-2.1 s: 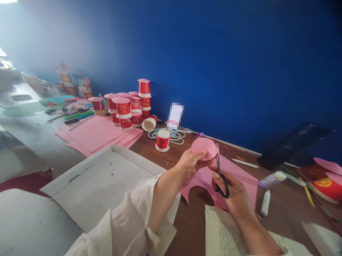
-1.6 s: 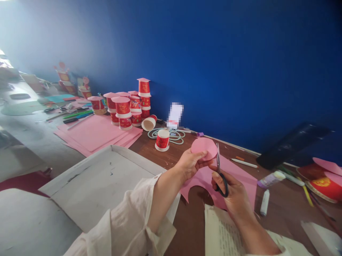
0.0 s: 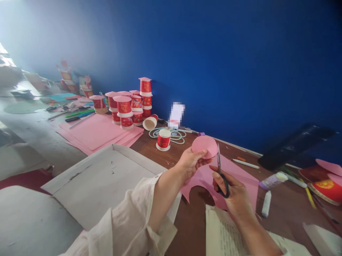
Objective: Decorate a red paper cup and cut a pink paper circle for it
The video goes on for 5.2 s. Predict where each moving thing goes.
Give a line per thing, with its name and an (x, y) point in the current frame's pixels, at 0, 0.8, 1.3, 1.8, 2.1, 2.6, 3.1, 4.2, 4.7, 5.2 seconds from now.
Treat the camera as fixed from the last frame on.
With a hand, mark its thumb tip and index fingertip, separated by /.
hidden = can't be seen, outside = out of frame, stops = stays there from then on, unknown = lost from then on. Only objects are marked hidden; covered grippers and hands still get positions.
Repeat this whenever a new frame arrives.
right hand: (213, 172)/(209, 167) (213, 172)/(208, 167) (214, 171)/(209, 167) (216, 171)/(211, 166) (217, 171)/(212, 167) (217, 171)/(212, 167) (217, 170)/(213, 166) (217, 171)/(213, 166) (217, 170)/(213, 166) (219, 170)/(216, 166)

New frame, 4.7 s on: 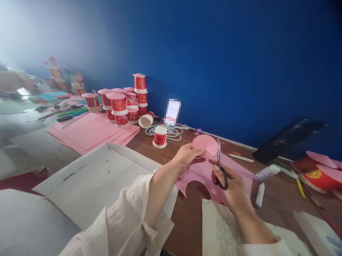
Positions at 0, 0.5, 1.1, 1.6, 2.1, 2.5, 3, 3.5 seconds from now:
black-handled scissors: (219, 164) (221, 163) (227, 162) (211, 169) (208, 168) stops
left hand: (206, 149)/(205, 147) (206, 148)/(203, 148) (205, 146)/(201, 146) (204, 143)/(197, 145) (205, 144)/(197, 147) stops
right hand: (212, 165)/(209, 161) (214, 164)/(212, 161) (215, 163)/(214, 162) (201, 170)/(199, 169) (198, 170)/(195, 168) (199, 169)/(196, 169) stops

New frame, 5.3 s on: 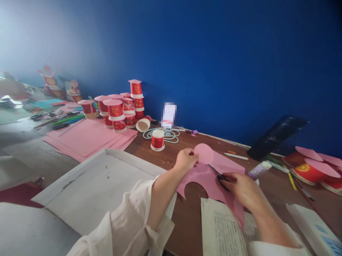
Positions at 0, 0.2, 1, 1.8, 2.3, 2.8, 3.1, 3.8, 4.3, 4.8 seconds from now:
pink paper circle: (204, 154) (206, 156) (208, 173) (205, 171) (206, 167) (205, 166) (205, 166) (205, 167) (205, 166) (205, 165)
purple glue stick: (259, 170) (259, 170) (259, 170) (260, 170) (263, 164) (247, 162) (252, 161) (240, 164) (219, 167) (213, 166)
left hand: (198, 156)/(198, 157) (201, 158)/(200, 158) (202, 174)/(206, 174) (204, 169)/(205, 174) (202, 167)/(203, 172) (202, 168)/(204, 168) (201, 168)/(204, 169) (201, 167)/(203, 169) (203, 164)/(201, 170) (202, 164)/(200, 170)
right hand: (220, 177)/(222, 176) (225, 166)/(226, 165) (211, 167)/(212, 164) (261, 162)/(289, 169) (252, 164)/(257, 166) (243, 162)/(243, 157) (250, 161)/(245, 162) (246, 158)/(234, 160) (214, 166)/(214, 163) (208, 166)/(209, 165)

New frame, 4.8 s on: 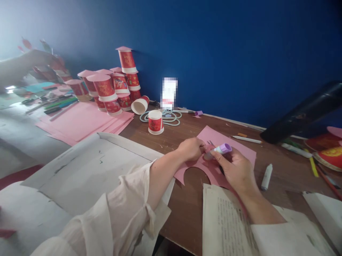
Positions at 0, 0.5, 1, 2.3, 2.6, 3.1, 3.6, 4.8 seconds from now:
purple glue stick: (218, 151) (216, 149) (215, 152) (225, 153) (215, 150) (217, 155) (258, 148) (305, 161)
right hand: (212, 150)/(214, 150) (207, 151)/(210, 149) (206, 156)/(210, 152) (217, 152)/(221, 157) (209, 150)/(213, 149) (208, 158)/(212, 154) (263, 144)/(259, 145) (322, 155)/(302, 150)

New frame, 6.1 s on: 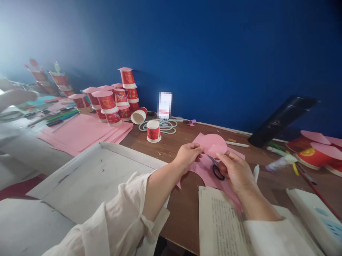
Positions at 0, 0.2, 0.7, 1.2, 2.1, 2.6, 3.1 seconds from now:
left hand: (203, 147)/(204, 149) (205, 149)/(204, 150) (206, 151)/(205, 151) (208, 152)/(205, 152) (211, 154)/(204, 150) stops
right hand: (215, 151)/(217, 157) (215, 151)/(217, 158) (216, 150)/(216, 155) (215, 151)/(216, 156) (213, 148)/(214, 149) (216, 146)/(215, 147) (208, 152)/(212, 157)

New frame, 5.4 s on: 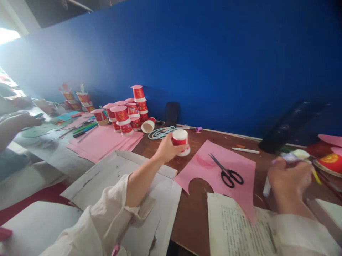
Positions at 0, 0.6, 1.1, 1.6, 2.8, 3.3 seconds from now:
purple glue stick: (291, 156) (242, 150) (245, 153) (241, 152) hidden (239, 152)
red paper cup: (181, 142) (203, 163) (201, 166) stops
left hand: (187, 147)/(179, 138) (209, 172)/(198, 159) (198, 148)/(188, 135) (183, 123)/(173, 115) (176, 107)/(165, 102) (188, 137)/(182, 130)
right hand: (275, 158)/(285, 158) (238, 153)/(239, 151) (244, 154)/(241, 154) (239, 154)/(241, 154) unknown

